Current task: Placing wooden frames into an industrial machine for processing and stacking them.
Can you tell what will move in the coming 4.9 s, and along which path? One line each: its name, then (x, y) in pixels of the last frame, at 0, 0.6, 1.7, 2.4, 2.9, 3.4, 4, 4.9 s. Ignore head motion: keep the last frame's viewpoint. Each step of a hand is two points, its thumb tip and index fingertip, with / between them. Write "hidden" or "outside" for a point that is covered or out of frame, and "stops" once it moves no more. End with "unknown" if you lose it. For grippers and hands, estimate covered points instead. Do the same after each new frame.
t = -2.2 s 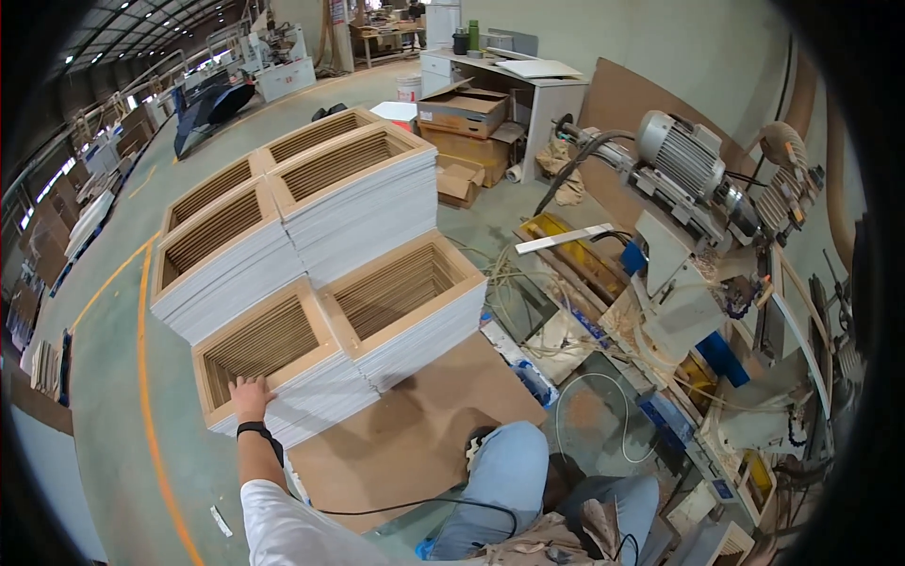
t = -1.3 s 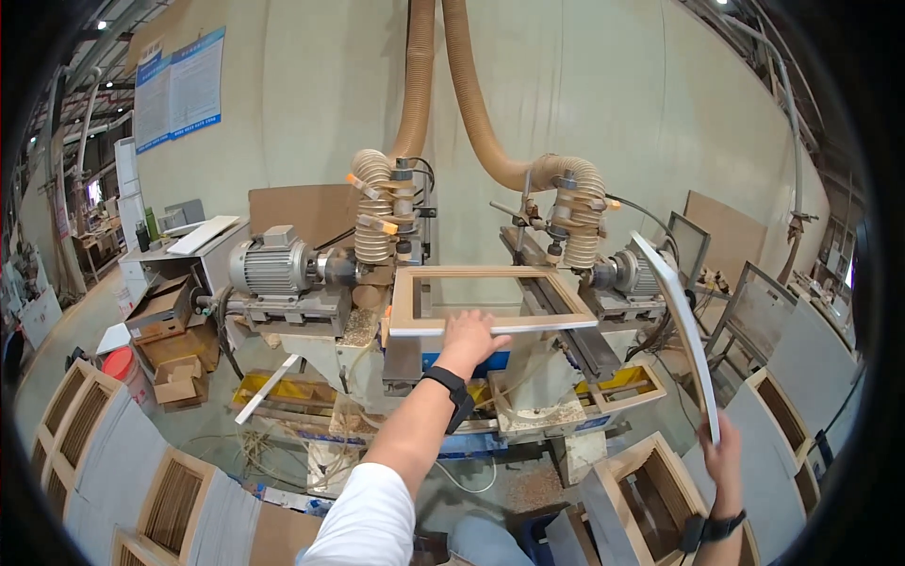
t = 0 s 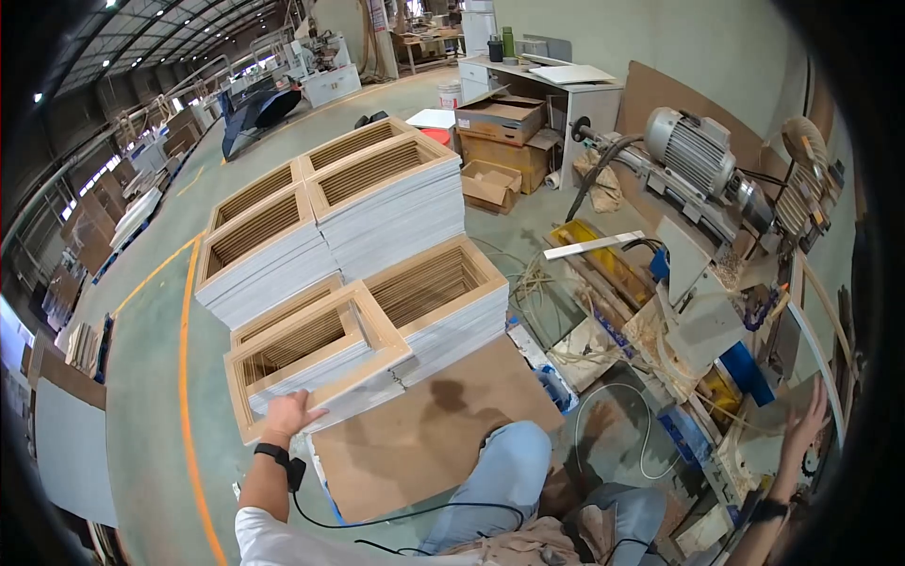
wooden frame with white edge: (318, 361) (280, 337) (388, 361) (388, 361) hidden hidden hidden hidden
wooden frame with white edge: (823, 340) (823, 340) (829, 409) (481, 392) (286, 345) (292, 326) (321, 314) (321, 314)
wooden frame with white edge: hidden outside hidden (815, 346) (825, 344) (825, 344) (825, 344) (563, 383)
left hand: (327, 411)/(304, 401) (294, 377)/(276, 362) (794, 460)/(800, 424) (433, 462)/(418, 434) (299, 388)/(279, 377) (292, 364)/(277, 346) (806, 428)/(821, 400) (516, 451)/(504, 428)

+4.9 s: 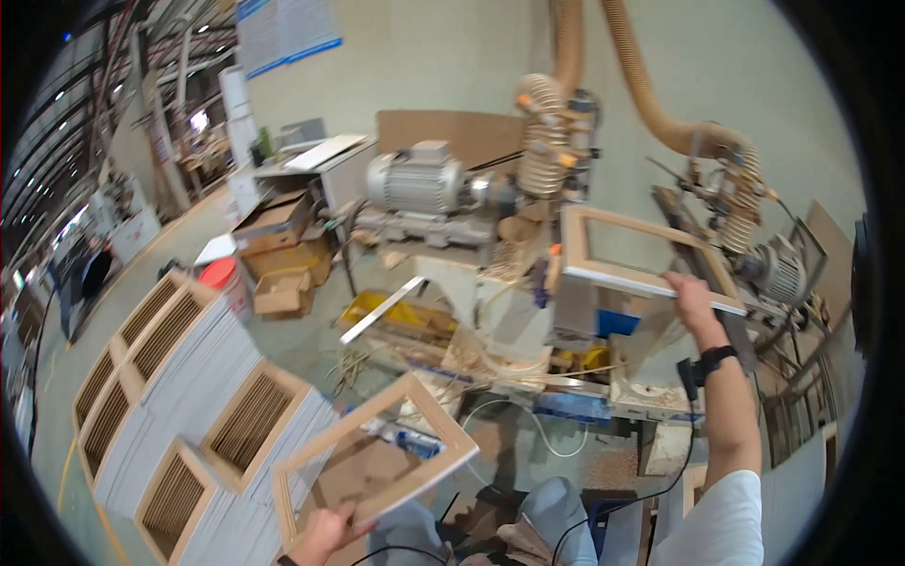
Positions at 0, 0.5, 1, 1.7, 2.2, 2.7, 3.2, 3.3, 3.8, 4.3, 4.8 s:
wooden frame with white edge: (375, 460) (281, 410) (254, 415) (249, 418) (249, 418) (249, 418) (249, 418) hidden hidden hidden hidden
wooden frame with white edge: (651, 258) (643, 253) (643, 253) (643, 253) (644, 377) (382, 445) (279, 408) (261, 412) (255, 409) stops
wooden frame with white edge: hidden hidden hidden (705, 510) (741, 288) (653, 257) (643, 253) (650, 257) (650, 257) (650, 257) (671, 329)
wooden frame with white edge: hidden hidden hidden hidden hidden hidden hidden hidden (711, 516) (708, 512) (782, 346)
left hand: (378, 529)/(358, 516) (317, 441)/(299, 439) (284, 449)/(265, 445) (673, 312)/(661, 282) (647, 469)/(620, 436) (376, 521)/(361, 502) (317, 447)/(300, 449) (302, 441)/(285, 446) (283, 445)/(260, 431) (652, 385)/(655, 352) (680, 398)/(653, 368)
right hand: (672, 289)/(663, 280) (687, 295)/(677, 261) unknown

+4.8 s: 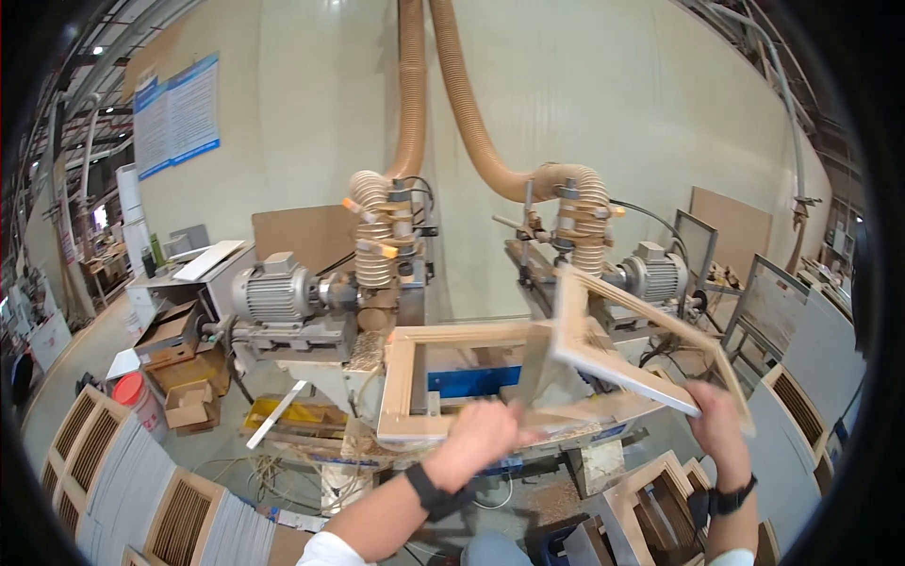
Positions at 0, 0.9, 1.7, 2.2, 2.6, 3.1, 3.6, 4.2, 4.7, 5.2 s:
wooden frame with white edge: (506, 379) (223, 526) (176, 523) (209, 516) (209, 516) (209, 516) (209, 516) hidden hidden hidden
wooden frame with white edge: (651, 347) (506, 304) (496, 313) (496, 313) (494, 358) (379, 525) (215, 513) (164, 515) (112, 422) (112, 422)
wooden frame with white edge: hidden hidden (643, 493) (666, 507) (659, 329) (494, 325) (498, 314) (494, 317) stops
wooden frame with white edge: hidden hidden hidden hidden hidden hidden hidden hidden (664, 517) (712, 437)
left hand: (539, 436)/(504, 417) outside (219, 545)/(193, 530) (511, 428)/(504, 397) (520, 404)/(490, 386) outside outside (215, 547)/(198, 543) (344, 515)/(337, 500) (498, 355)/(479, 334)
right hand: (687, 408)/(684, 395) (542, 324)/(536, 310) (638, 537)/(645, 524) (670, 547)/(676, 541) (696, 418)/(699, 391) (517, 354)/(505, 345) (531, 327)/(519, 314) (617, 488)/(626, 469) outside/(652, 555) (714, 505)/(715, 496)

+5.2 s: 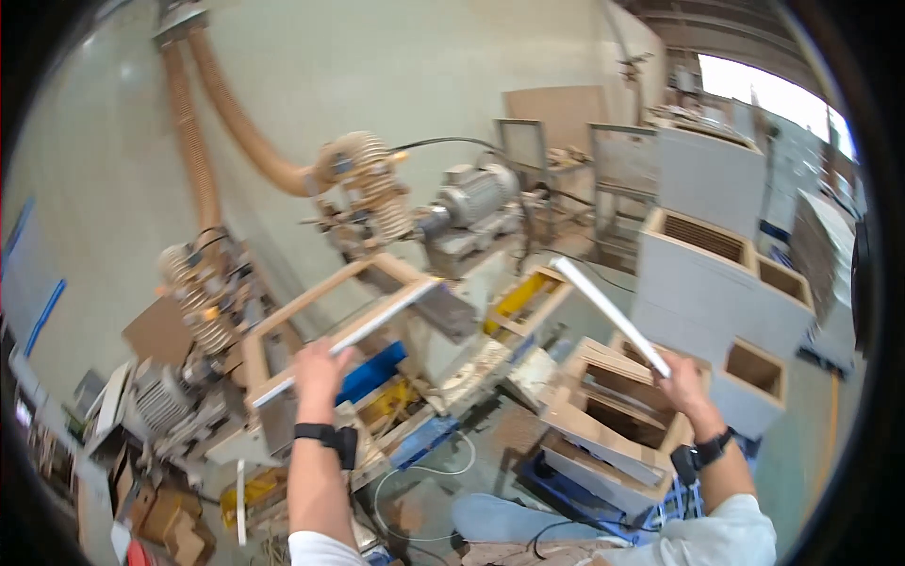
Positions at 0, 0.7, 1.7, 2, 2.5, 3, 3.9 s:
wooden frame with white edge: (339, 324) (344, 564) outside outside stops
wooden frame with white edge: (612, 318) (340, 324) (337, 311) (337, 311) (337, 311) (377, 383) outside
wooden frame with white edge: hidden hidden hidden (579, 392) (612, 393) (386, 276) (325, 323)
left hand: (355, 351)/(330, 340) outside outside outside (378, 431)/(358, 404) (434, 422)/(402, 408) outside
right hand: (659, 376)/(655, 367) (374, 338)/(364, 336) (505, 411)/(498, 388) (580, 423)/(588, 402) (644, 419)/(649, 410) (493, 294)/(466, 282) (378, 296)/(360, 286)

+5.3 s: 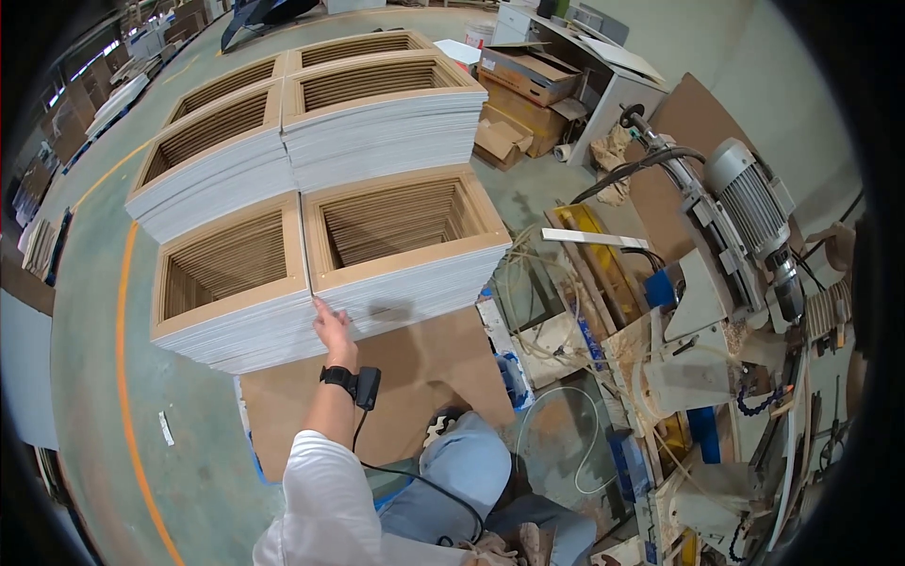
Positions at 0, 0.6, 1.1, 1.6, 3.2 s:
left hand: (315, 299)/(328, 310) (329, 298)/(336, 313) (350, 285)/(363, 290) (331, 309)/(339, 318) (318, 257)/(282, 245)
right hand: outside/(604, 558) (585, 562)/(594, 556) (585, 560)/(592, 552) (585, 555)/(590, 547) (635, 384)/(609, 381)

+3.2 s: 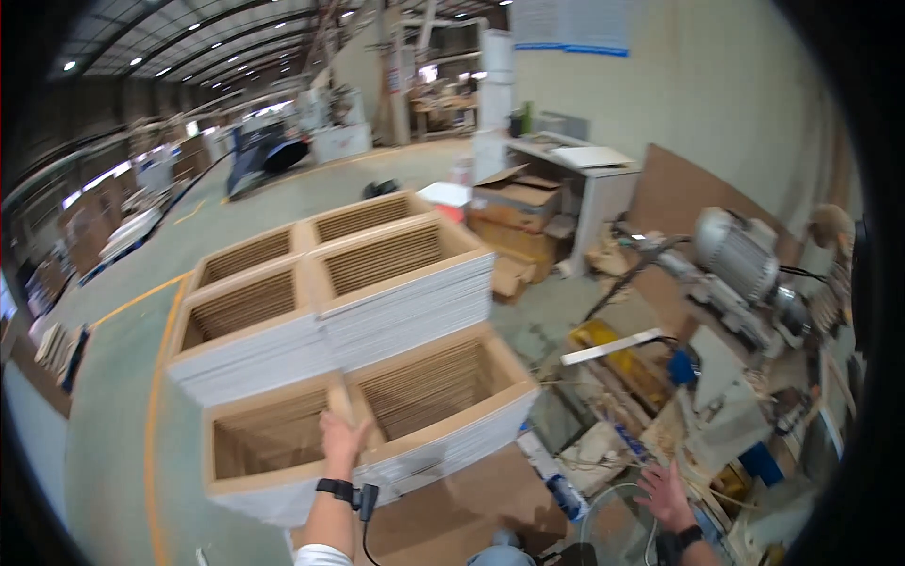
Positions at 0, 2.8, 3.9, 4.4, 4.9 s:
left hand: (367, 425)/(329, 415) outside outside unknown

